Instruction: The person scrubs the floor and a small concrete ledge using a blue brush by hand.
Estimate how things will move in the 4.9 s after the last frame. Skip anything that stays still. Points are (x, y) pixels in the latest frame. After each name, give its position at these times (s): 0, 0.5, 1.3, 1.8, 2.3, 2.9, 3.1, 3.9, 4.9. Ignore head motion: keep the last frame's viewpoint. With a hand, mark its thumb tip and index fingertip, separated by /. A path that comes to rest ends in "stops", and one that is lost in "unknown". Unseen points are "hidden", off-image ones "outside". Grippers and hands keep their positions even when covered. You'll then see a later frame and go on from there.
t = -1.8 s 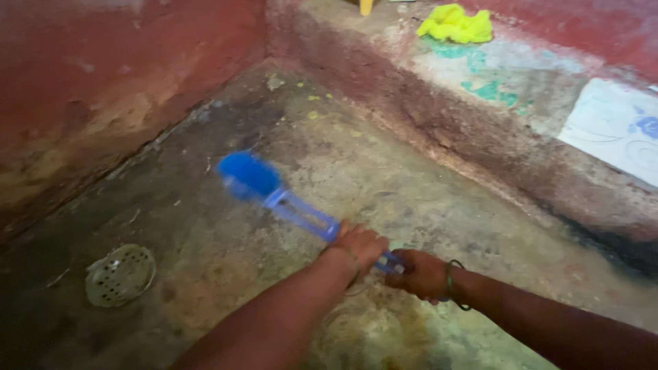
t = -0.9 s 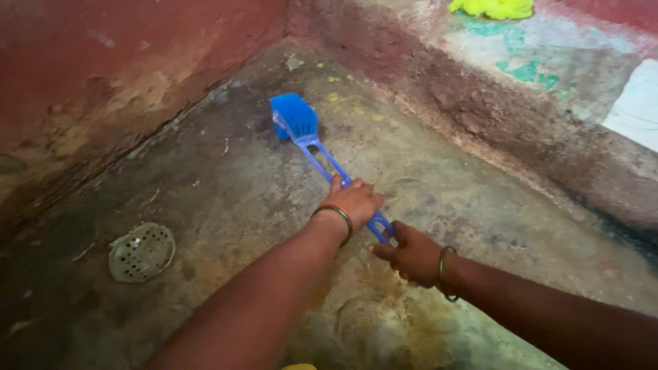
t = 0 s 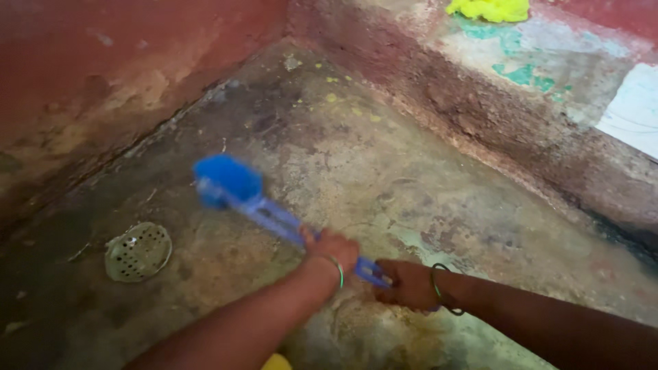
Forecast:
blue long-handled scrub brush: (305, 236) (343, 185) (341, 208) (329, 196) (306, 247) (319, 239) (341, 196) (333, 212) (347, 194)
left hand: (350, 252)/(355, 246) (368, 205)/(373, 206) (361, 235)/(375, 230) (353, 219)/(367, 210) (352, 259)/(359, 242) (366, 271)/(366, 245) (363, 224)/(382, 209) (355, 237)/(370, 226) (364, 224)/(379, 217)
right hand: (378, 297)/(381, 288) (383, 253)/(394, 246) (384, 287)/(391, 275) (391, 256)/(390, 242) (404, 282)/(390, 264) (404, 282)/(391, 260) (404, 262)/(406, 243) (398, 279)/(395, 257) (397, 276)/(399, 258)

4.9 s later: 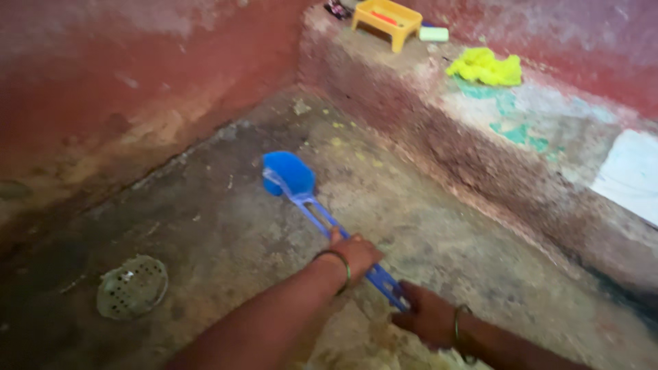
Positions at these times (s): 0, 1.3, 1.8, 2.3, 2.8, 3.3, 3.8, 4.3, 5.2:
blue long-handled scrub brush: (344, 237) (343, 240) (343, 256) (311, 281) (352, 248) (341, 228) (310, 262) (329, 240) (336, 231)
left hand: (360, 269)/(375, 263) (361, 268)/(378, 260) (359, 301)/(377, 291) (329, 313)/(345, 299) (370, 272)/(386, 258) (363, 255)/(376, 244) (347, 297)/(359, 273) (355, 273)/(368, 259) (343, 246)/(360, 227)
right hand: (392, 328)/(394, 308) (385, 322)/(388, 302) (397, 332)/(398, 325) (362, 353)/(371, 349) (394, 315)/(399, 311) (386, 291)/(395, 294) (367, 311)/(379, 301) (373, 301)/(385, 305) (427, 283)/(389, 260)

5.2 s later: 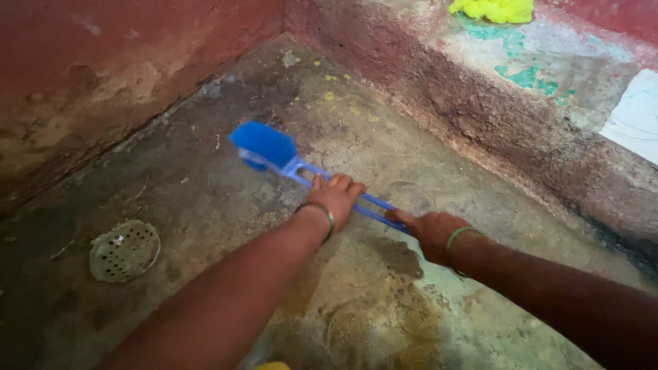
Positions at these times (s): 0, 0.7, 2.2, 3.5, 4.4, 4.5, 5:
blue long-handled scrub brush: (337, 192) (358, 209) (348, 196) (289, 245) (381, 220) (345, 227) (415, 226)
left hand: (345, 207)/(363, 187) (360, 222)/(375, 204) (355, 203)/(368, 189) (305, 269)/(310, 232) (377, 232)/(394, 211) (341, 249)/(360, 221) (418, 265)/(437, 226)
right hand: (431, 241)/(393, 220) (425, 274)/(403, 242) (426, 250)/(400, 232) (381, 284)/(342, 263) (424, 292)/(407, 252) (412, 298)/(387, 259) (499, 288)/(467, 264)

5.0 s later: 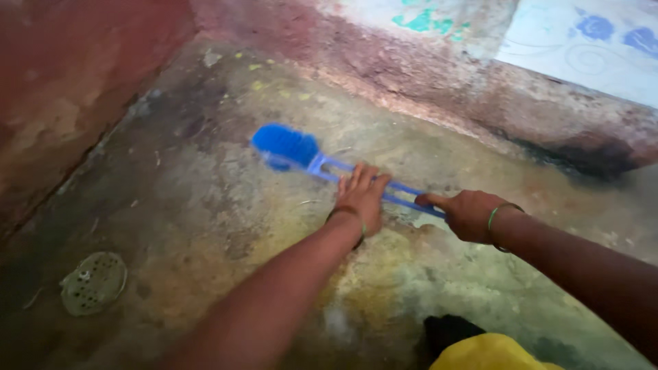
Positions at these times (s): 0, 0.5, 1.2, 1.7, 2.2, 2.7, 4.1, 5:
blue long-handled scrub brush: (365, 185) (338, 221) (333, 210) (392, 152) (318, 262) (358, 162) (292, 258) (292, 186)
left hand: (377, 220)/(386, 180) (364, 247)/(361, 216) (361, 243)/(355, 209) (405, 181)/(412, 151) (352, 283)/(347, 248) (378, 192)/(376, 159) (315, 271)/(313, 252) (305, 199)/(306, 175)
right hand: (450, 220)/(420, 207) (416, 267)/(382, 238) (407, 271)/(373, 239) (447, 215)/(427, 188) (409, 291)/(371, 272) (415, 221)/(392, 192) (383, 306)/(336, 271) (377, 219)/(329, 197)

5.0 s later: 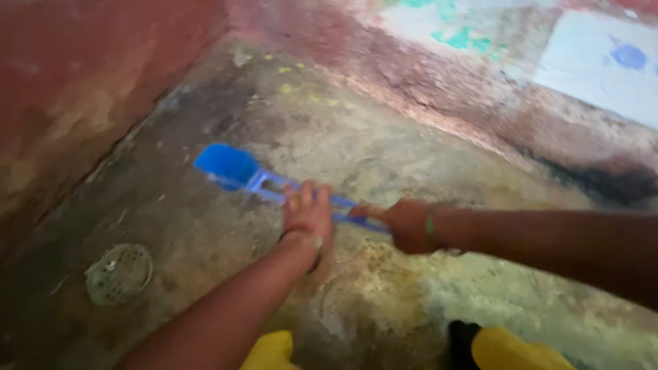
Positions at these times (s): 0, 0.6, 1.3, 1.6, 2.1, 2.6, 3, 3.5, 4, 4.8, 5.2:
blue long-handled scrub brush: (314, 201) (210, 216) (240, 163) (314, 122) (325, 167) (357, 190) (327, 264) (329, 183) (315, 207) (296, 175) (233, 230)
left hand: (324, 215)/(326, 191) (228, 223)/(226, 199) (267, 171)/(263, 147) (313, 154)/(322, 129) (331, 181)/(348, 145) (376, 202)/(383, 189) (356, 282)/(362, 266) (356, 199)/(361, 184) (359, 198)/(360, 191) (327, 185)/(329, 178) (258, 243)/(270, 224)
right hand: (400, 242)/(352, 216) (294, 242)/(255, 219) (316, 198)/(280, 177) (365, 171)/(340, 137) (403, 215)/(366, 185) (441, 240)/(402, 213) (429, 291)/(381, 275) (416, 240)/(376, 205) (419, 221)/(371, 210) (363, 210)/(335, 185) (324, 255)/(274, 236)

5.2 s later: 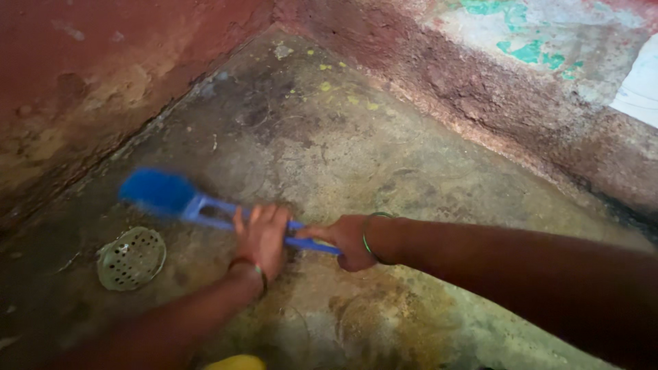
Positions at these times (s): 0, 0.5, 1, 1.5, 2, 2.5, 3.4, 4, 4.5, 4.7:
blue long-handled scrub brush: (252, 223) (322, 154) (466, 214) (418, 254) (481, 242) (416, 290) (367, 309) (377, 241) (367, 252) (405, 191)
left hand: (276, 239)/(289, 221) (345, 167)/(343, 159) (496, 240)/(491, 226) (446, 267)/(435, 254) (507, 275)/(499, 252) (442, 319)/(440, 300) (404, 329)/(394, 294) (417, 276)/(412, 247) (395, 282)/(403, 246) (419, 217)/(424, 191)
right hand: (344, 261)/(294, 235) (383, 215)/(355, 174) (524, 305)/(504, 252) (474, 350)/(450, 292) (548, 341)/(523, 287) outside/(466, 331) (473, 346)/(417, 316) (466, 324)/(430, 289) (467, 304)/(414, 278) (469, 267)/(441, 225)

